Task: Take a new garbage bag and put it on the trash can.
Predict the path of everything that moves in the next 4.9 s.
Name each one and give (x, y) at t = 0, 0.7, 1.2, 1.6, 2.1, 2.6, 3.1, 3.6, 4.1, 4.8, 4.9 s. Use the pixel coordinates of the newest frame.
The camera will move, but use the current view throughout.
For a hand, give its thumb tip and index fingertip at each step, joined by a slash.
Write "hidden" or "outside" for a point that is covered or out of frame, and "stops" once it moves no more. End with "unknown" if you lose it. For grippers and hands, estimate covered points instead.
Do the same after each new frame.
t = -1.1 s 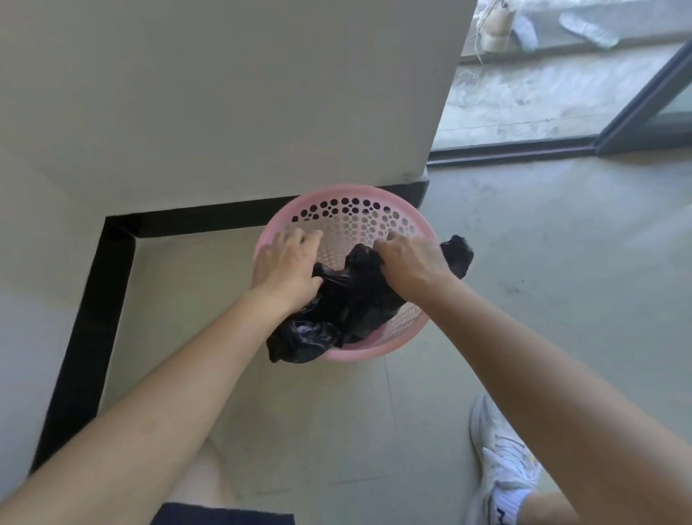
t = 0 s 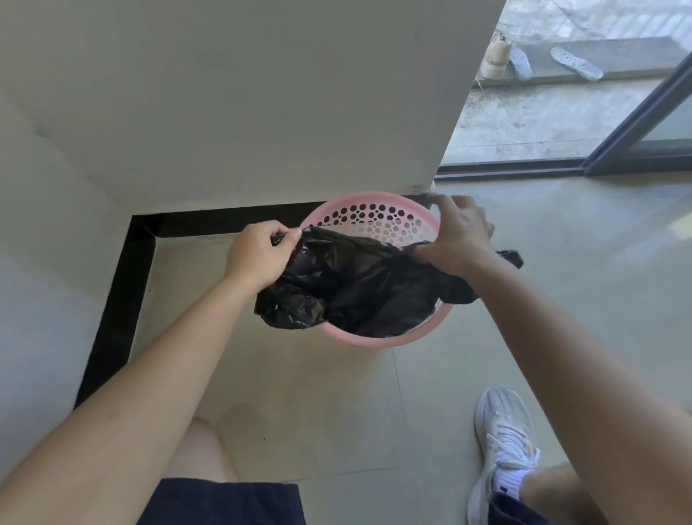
black garbage bag: (368, 284) (368, 280) (373, 252) (371, 258) (367, 257) (379, 261) (371, 246) (373, 238) (354, 233) (348, 225) (347, 225)
pink perforated trash can: (375, 270) (375, 270) (375, 270) (375, 270) (375, 270) (375, 270) (378, 257) (380, 249) (354, 244) (347, 238) (346, 239)
left hand: (300, 227)/(297, 240) (302, 206)/(304, 228) (291, 218)/(291, 234) (315, 230)/(320, 244) (295, 232)/(286, 239) (323, 231)/(319, 216) (300, 242)/(289, 231) (393, 272)/(380, 266) (349, 299)/(358, 287) (312, 285)/(324, 290) (312, 298)/(321, 299)
right hand: (413, 250)/(425, 201) (380, 265)/(354, 258) (404, 234)/(404, 189) (408, 254)/(409, 201) (408, 244)/(405, 195) (414, 240)/(423, 245) (425, 229)/(443, 212) (448, 256)/(445, 242) (439, 236)/(449, 234) (420, 255)/(416, 260) (418, 266)/(412, 264)

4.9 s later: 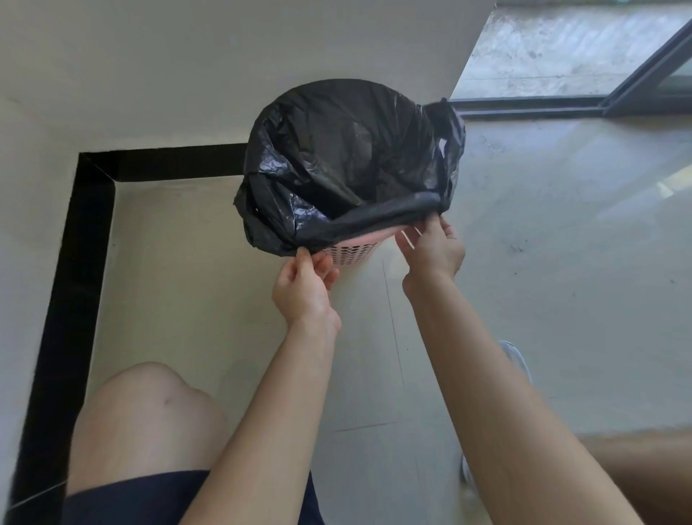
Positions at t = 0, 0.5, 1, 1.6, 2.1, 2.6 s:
black garbage bag: (346, 165) (349, 167) (357, 172) (357, 170) (364, 166) (349, 162)
pink perforated trash can: (345, 181) (346, 179) (356, 178) (359, 175) (359, 175) (347, 171)
left hand: (305, 252)/(315, 254) (262, 235)/(240, 237) (285, 211)/(257, 148) (333, 222)/(322, 185) (298, 183)/(295, 126) (270, 174)/(260, 121)
right hand: (429, 215)/(421, 213) (472, 210)/(478, 198) (420, 202)/(420, 201) (358, 200)/(349, 158) (424, 139)/(420, 111) (410, 172)/(434, 154)

